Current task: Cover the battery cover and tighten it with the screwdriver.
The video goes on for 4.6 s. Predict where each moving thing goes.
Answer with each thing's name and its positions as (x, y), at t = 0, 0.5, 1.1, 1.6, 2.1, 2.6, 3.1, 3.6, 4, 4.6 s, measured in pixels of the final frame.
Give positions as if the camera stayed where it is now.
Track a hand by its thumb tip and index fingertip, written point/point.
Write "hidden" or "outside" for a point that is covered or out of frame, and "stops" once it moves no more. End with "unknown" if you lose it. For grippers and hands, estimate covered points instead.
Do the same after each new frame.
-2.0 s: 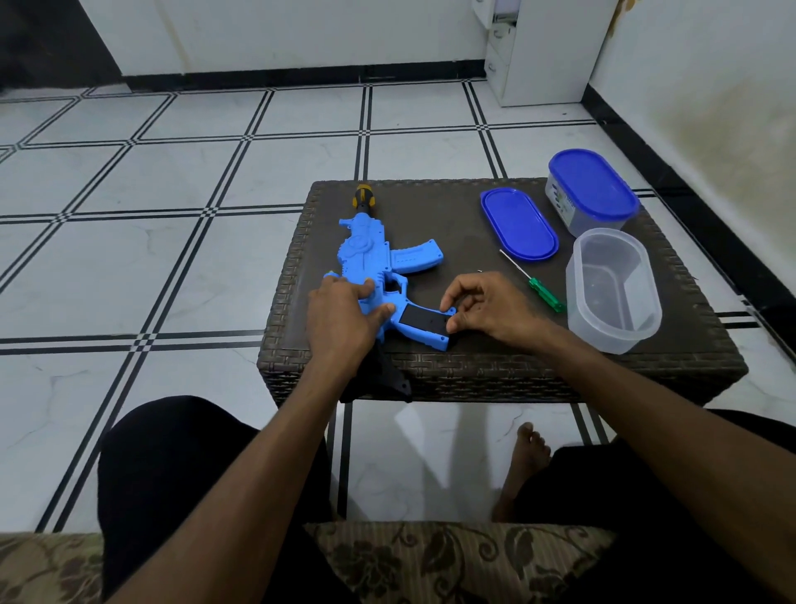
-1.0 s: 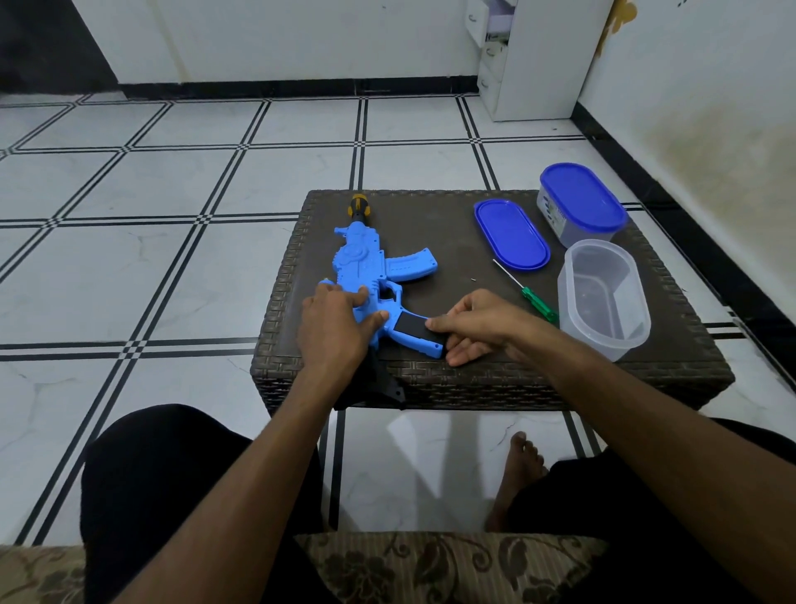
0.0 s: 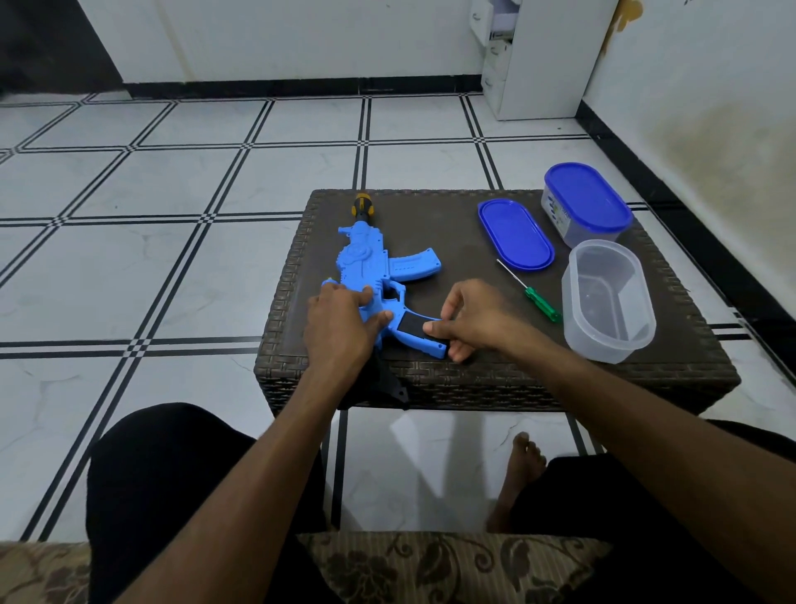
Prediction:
black battery cover: (417, 325) (423, 327) (421, 327) (421, 328) (420, 326) (423, 329) (420, 324) (424, 325) (439, 328) (439, 328)
left hand: (388, 310)/(367, 287) (389, 309)/(369, 290) (389, 310)/(370, 290) (389, 310)/(370, 291) (389, 310)/(370, 291) (389, 310)/(370, 291) (390, 310)/(370, 291) (390, 309)/(372, 292) (391, 310)/(367, 288) (443, 317)/(401, 280)
right hand: (425, 326)/(443, 318) (455, 329)/(436, 319) (448, 331)/(442, 323) (450, 345)/(427, 316) (451, 329)/(445, 322) (451, 334)/(439, 316) (456, 336)/(430, 319) (453, 335)/(438, 324) (470, 326)/(455, 309) (511, 282)/(500, 276)

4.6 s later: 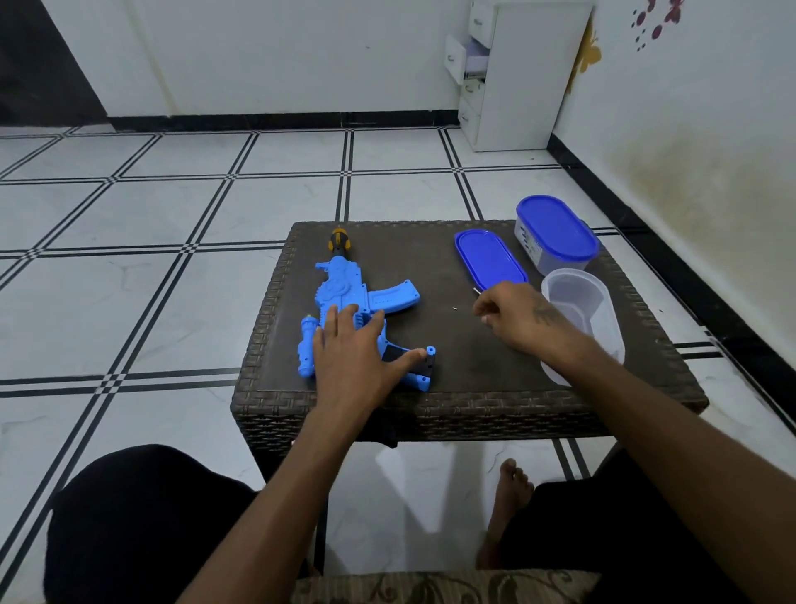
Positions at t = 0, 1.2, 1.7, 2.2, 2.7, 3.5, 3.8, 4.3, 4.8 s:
tiny screw: (455, 308) (442, 327) (432, 355) (427, 365) stops
green-handled screwdriver: (478, 293) (478, 293) (478, 293) (478, 293) (478, 293) (478, 306) (484, 325) (449, 321) (452, 317)
left hand: (421, 349)/(380, 312) (418, 354)/(388, 313) (418, 354)/(386, 313) (417, 354)/(387, 313) (417, 353)/(387, 314) (417, 354)/(387, 312) (443, 364)/(385, 312) (435, 370)/(389, 321) (438, 369)/(374, 309)
right hand: (487, 311)/(476, 305) (444, 327)/(443, 324) (435, 359)/(443, 335) (431, 367)/(430, 353) (435, 364)/(431, 358) (503, 335)/(492, 316) (501, 336)/(492, 313) (471, 318)/(466, 304) (470, 280)/(464, 287)

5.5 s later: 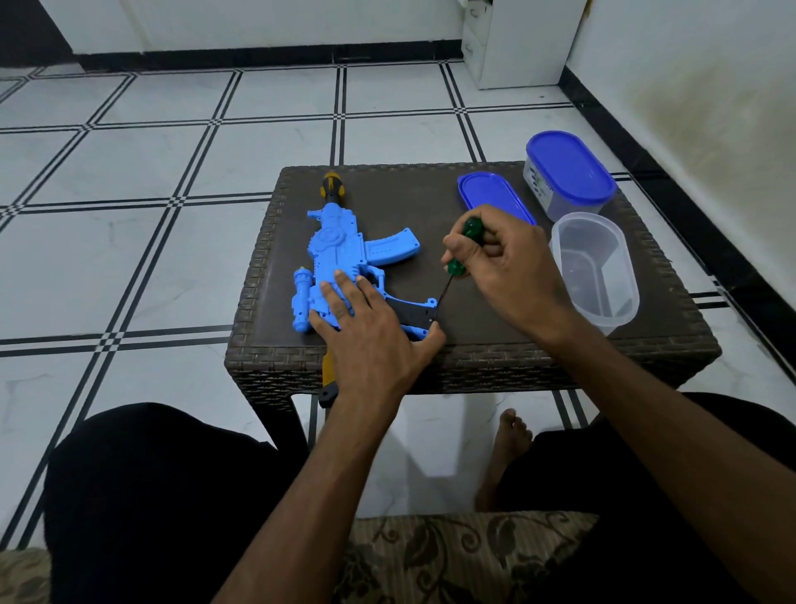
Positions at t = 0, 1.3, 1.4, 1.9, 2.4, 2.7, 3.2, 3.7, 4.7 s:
green-handled screwdriver: (454, 269) (436, 265) (432, 262) (430, 286) (434, 274) (432, 282) (429, 284) (434, 272) (447, 273)
right hand: (445, 232)/(453, 236) (412, 250)/(425, 252) (418, 246)/(419, 252) (421, 260)/(390, 242) (433, 251)/(400, 243) (412, 241)/(406, 241) (411, 250)/(394, 226) (442, 241)/(409, 223) (449, 254)/(421, 236)

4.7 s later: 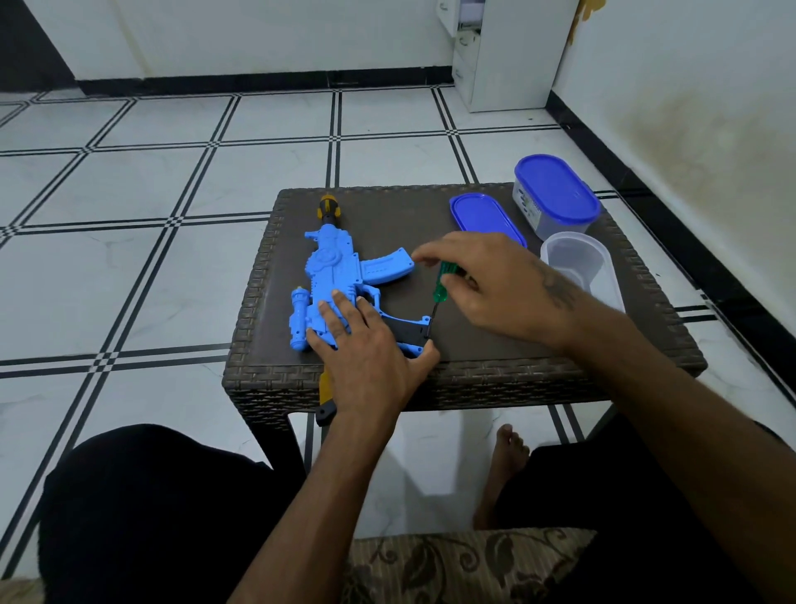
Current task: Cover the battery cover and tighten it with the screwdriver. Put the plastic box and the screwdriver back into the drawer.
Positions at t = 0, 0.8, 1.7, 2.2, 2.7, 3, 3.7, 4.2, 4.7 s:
blue toy gun: (335, 285) (335, 285) (335, 285) (335, 285) (335, 285) (344, 280) (382, 239) (387, 230) (380, 241)
green-handled screwdriver: (440, 293) (434, 308) (440, 296) (433, 298) (435, 296) (470, 255) (481, 295) stops
left hand: (434, 337)/(356, 298) (434, 338)/(356, 297) (434, 337)/(357, 296) (435, 337)/(357, 295) (433, 338)/(356, 295) (431, 341)/(370, 288) (412, 320)/(386, 248) (422, 299)/(394, 230) (381, 268)/(384, 257)
right hand: (443, 274)/(415, 257) (408, 271)/(424, 275) (410, 290)/(441, 277) (434, 274)/(411, 272) (412, 279)/(422, 276) (465, 232)/(474, 232) (477, 304)/(477, 301) (475, 277)/(474, 280) (461, 253)/(489, 219)

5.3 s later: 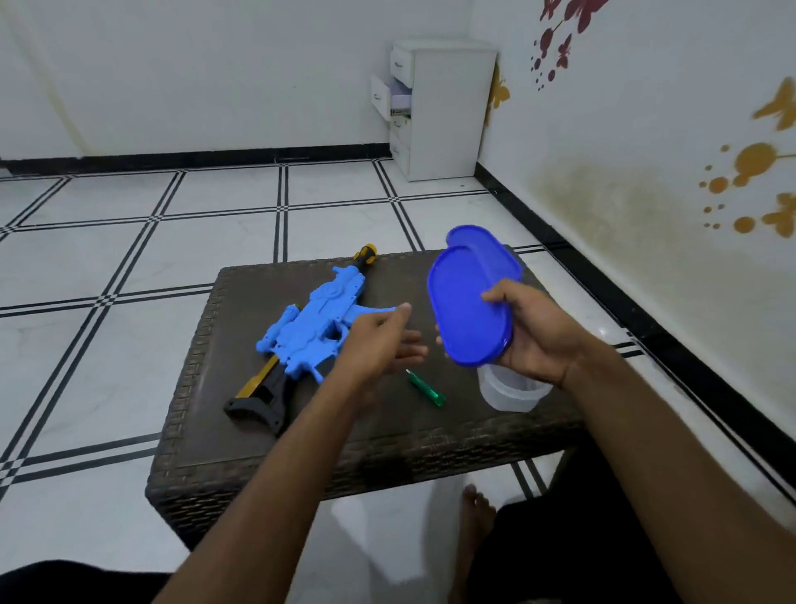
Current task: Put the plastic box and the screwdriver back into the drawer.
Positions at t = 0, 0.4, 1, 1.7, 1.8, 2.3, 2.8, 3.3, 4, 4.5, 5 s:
green-handled screwdriver: (417, 381) (417, 381) (417, 381) (417, 381) (417, 381) (417, 381) (417, 381) (417, 381) (443, 361) (410, 325) (312, 289)
blue oval lid: (469, 304) (536, 338) (565, 332) (562, 337) (564, 339) (566, 340) (561, 334) (572, 338) (555, 341) (510, 323) (372, 257)
clear plastic box: (512, 385) (512, 385) (512, 385) (512, 385) (512, 385) (512, 385) (512, 385) (512, 385) (509, 378) (454, 360) (364, 323)
labelled plastic box with blue lid: (493, 250) (493, 250) (493, 250) (493, 250) (493, 250) (493, 250) (493, 250) (493, 250) (493, 250) (493, 250) (483, 263)
left hand: (409, 309)/(418, 324) (478, 333)/(477, 332) (504, 326)/(491, 341) (503, 334)/(488, 343) (504, 335)/(491, 342) (515, 370)/(491, 347) (516, 372)/(493, 347) (519, 367)/(491, 351) (431, 382)/(418, 358) (461, 294)/(450, 328) (366, 268)/(355, 292)
right hand: (477, 301)/(452, 300) (527, 343)/(532, 348) (550, 343)/(551, 353) (543, 354)/(543, 318) (544, 355)/(548, 317) (536, 389)/(542, 319) (533, 386)/(512, 290) (533, 383)/(513, 291) (518, 336)/(530, 360) (477, 307)/(477, 326) (494, 237)/(515, 242)

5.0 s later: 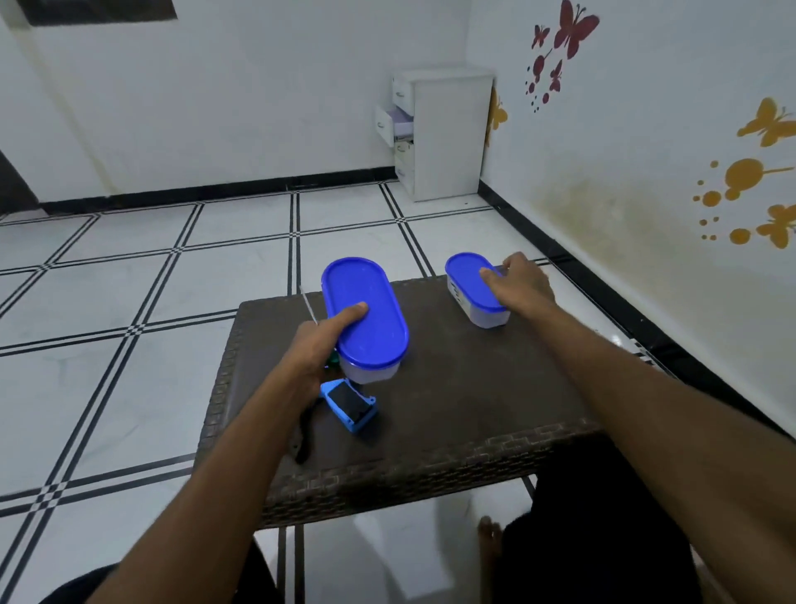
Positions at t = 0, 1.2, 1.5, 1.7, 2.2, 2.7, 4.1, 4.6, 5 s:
green-handled screwdriver: (320, 329) (193, 41) outside outside outside outside outside (330, 21) (355, 68)
blue oval lid: (364, 311) (262, 97) (260, 27) (247, 19) outside outside outside (339, 37) (361, 80)
clear plastic box: (368, 352) (230, 74) outside outside outside outside outside (335, 28) (358, 74)
labelled plastic box with blue lid: (478, 290) (428, 170) (413, 95) (380, 63) outside outside (322, 25) (356, 75) (369, 116)
left hand: (367, 307)/(358, 326) (261, 87)/(249, 116) (260, 15)/(251, 44) outside/(243, 52) outside outside outside/(285, 2) (340, 33)/(337, 39) (361, 74)/(359, 83)
right hand: (482, 270)/(503, 272) (422, 133)/(443, 154) (401, 44)/(436, 73) outside/(411, 45) outside outside (319, 12)/(322, 21) (355, 62)/(363, 71) (370, 104)/(380, 111)

